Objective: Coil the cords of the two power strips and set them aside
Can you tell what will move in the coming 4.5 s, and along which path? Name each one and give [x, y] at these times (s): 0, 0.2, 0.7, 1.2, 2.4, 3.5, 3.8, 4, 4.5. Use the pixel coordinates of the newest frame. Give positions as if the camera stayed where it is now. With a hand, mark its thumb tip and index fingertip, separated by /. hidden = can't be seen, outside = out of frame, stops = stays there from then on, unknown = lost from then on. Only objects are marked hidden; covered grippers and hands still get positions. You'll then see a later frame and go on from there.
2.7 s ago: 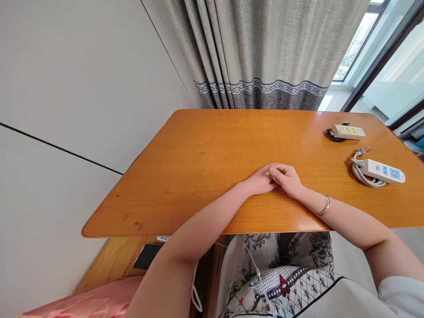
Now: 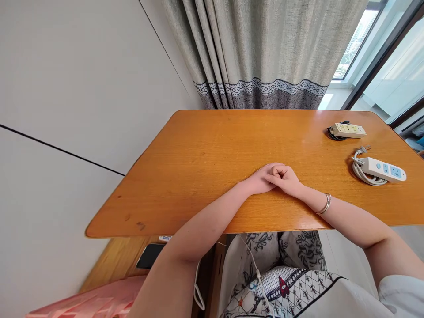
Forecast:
white power strip with blue sockets and white cord: [384, 170] [384, 170] [384, 170] [384, 170] [379, 169] [332, 150] [351, 154] [345, 159] [337, 159]
left hand: [283, 181]/[282, 179] [283, 181]/[282, 180] [282, 181]/[282, 179] [281, 180]/[281, 178] [282, 183]/[287, 176] [269, 171]/[272, 163] [229, 140]/[224, 131] [230, 136]/[229, 129] [277, 171]/[277, 174]
right hand: [262, 176]/[281, 180] [262, 176]/[281, 179] [262, 176]/[280, 179] [262, 177]/[280, 180] [379, 176]/[380, 163] [326, 157]/[331, 141] [347, 155]/[347, 144] [339, 166]/[342, 149] [332, 166]/[335, 149]

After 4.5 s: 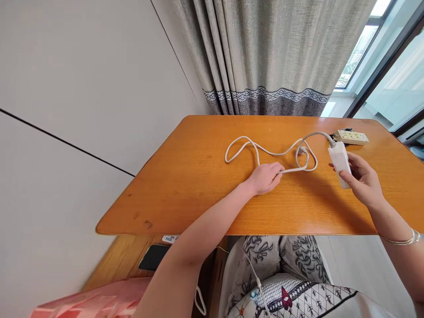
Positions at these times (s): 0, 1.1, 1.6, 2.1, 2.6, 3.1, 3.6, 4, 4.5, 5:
white power strip with blue sockets and white cord: [341, 163] [366, 171] [391, 166] [421, 176] [404, 158] stops
cream power strip with black cord: [352, 137] [352, 137] [352, 137] [352, 137] [352, 137] [350, 136] [342, 133] [326, 93] [370, 84] [389, 144]
left hand: [281, 174]/[281, 177] [200, 136]/[181, 126] [247, 151]/[251, 148] [190, 143]/[188, 141] [192, 143]/[195, 144] [196, 141]/[199, 141] [262, 162]/[264, 153] [275, 163]/[279, 158] [256, 123]/[245, 105] unknown
right hand: [335, 170]/[338, 154] [356, 183]/[367, 158] [383, 173]/[389, 157] outside/[419, 174] [401, 159]/[402, 159] [355, 138]/[355, 126] [342, 137]/[342, 127] [310, 110]/[320, 79] [346, 103]/[370, 68] [387, 146]/[384, 138]

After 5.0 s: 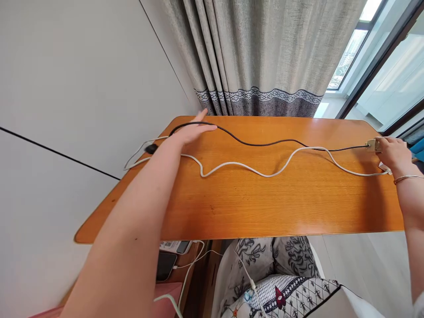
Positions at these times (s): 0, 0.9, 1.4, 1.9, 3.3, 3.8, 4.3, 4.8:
white power strip with blue sockets and white cord: [386, 167] [386, 167] [386, 167] [386, 167] [323, 186] [309, 182] [295, 195] [287, 207]
cream power strip with black cord: [378, 145] [369, 151] [378, 147] [378, 147] [316, 162] [298, 167] [286, 173] [281, 175]
right hand: [376, 147]/[374, 139] [369, 148]/[364, 151] [334, 148]/[327, 135] [287, 160]/[274, 147] outside [349, 5]/[336, 28] [355, 53]/[341, 64] [344, 88]/[346, 90]

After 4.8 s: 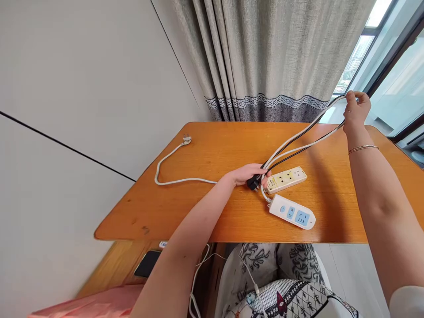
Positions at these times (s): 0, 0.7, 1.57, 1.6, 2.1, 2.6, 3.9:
white power strip with blue sockets and white cord: [292, 212] [263, 158] [256, 153] [256, 153] [267, 161] [258, 154] [272, 160]
cream power strip with black cord: [286, 179] [257, 146] [248, 142] [248, 142] hidden hidden hidden
left hand: [270, 170]/[268, 175] [243, 110]/[246, 120] [231, 101]/[238, 116] [232, 101]/[239, 117] [258, 128]/[276, 137] [292, 164]/[288, 165] [278, 158]/[272, 157]
right hand: [349, 94]/[352, 96] [311, 138]/[304, 138] [289, 155]/[295, 156] [289, 156]/[297, 158] [312, 138]/[309, 155] [300, 122]/[295, 131] [284, 151]/[281, 138]

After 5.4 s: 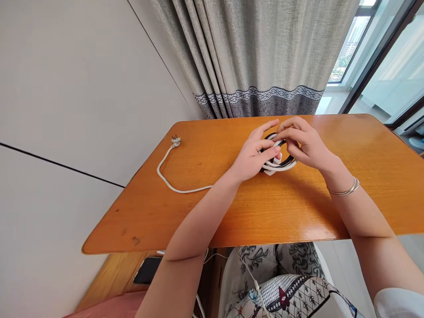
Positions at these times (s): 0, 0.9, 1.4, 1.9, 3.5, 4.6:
white power strip with blue sockets and white cord: [272, 164] [269, 174] [268, 189] [267, 196] [295, 163] [291, 181]
cream power strip with black cord: hidden hidden hidden hidden [285, 154] [292, 162]
left hand: [281, 148]/[280, 159] [288, 185]/[287, 138] [274, 186]/[293, 146] [265, 173]/[289, 155] unknown
right hand: [283, 141]/[272, 143] [286, 150]/[281, 150] [293, 169]/[292, 160] [294, 169]/[291, 175] [364, 92]/[367, 97] [351, 97]/[359, 87]

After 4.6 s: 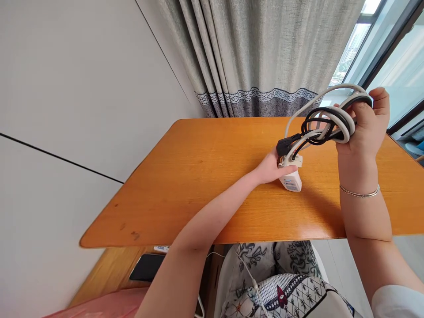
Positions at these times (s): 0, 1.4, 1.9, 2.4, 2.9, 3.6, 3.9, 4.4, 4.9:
white power strip with blue sockets and white cord: [291, 179] hidden [161, 174] [154, 172] [146, 171] stops
cream power strip with black cord: [293, 162] hidden [181, 171] [172, 171] [162, 172] stops
right hand: [350, 102]/[358, 92] [270, 155]/[269, 153] [270, 156]/[268, 155] stops

